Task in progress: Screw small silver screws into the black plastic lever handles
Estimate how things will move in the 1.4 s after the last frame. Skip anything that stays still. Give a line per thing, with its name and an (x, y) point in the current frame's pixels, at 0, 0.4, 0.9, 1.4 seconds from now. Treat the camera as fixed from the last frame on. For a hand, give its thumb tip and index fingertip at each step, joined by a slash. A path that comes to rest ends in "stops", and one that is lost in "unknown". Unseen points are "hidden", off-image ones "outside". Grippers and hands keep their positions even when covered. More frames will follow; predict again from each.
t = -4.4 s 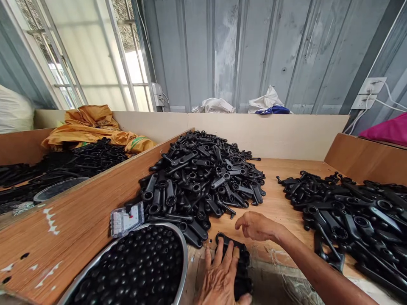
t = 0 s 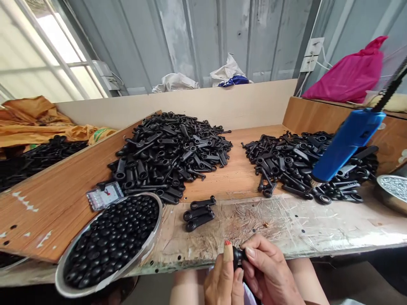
black plastic lever handle: (237, 257) (220, 247) (208, 231) (209, 215)
right hand: (247, 245)/(247, 261) (222, 239)/(222, 241) (212, 228)/(213, 228) (196, 180)/(197, 177)

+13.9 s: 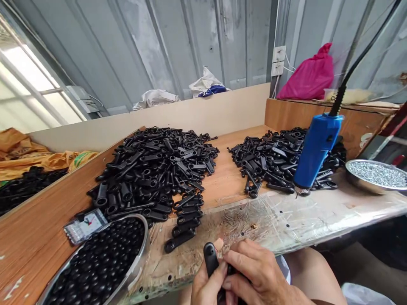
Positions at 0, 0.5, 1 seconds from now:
black plastic lever handle: (213, 267) (243, 273) (227, 273)
black plastic ball knob: (230, 270) (260, 258) (234, 262)
right hand: (225, 274)/(224, 272) (257, 263)/(252, 261) (235, 260)/(233, 257)

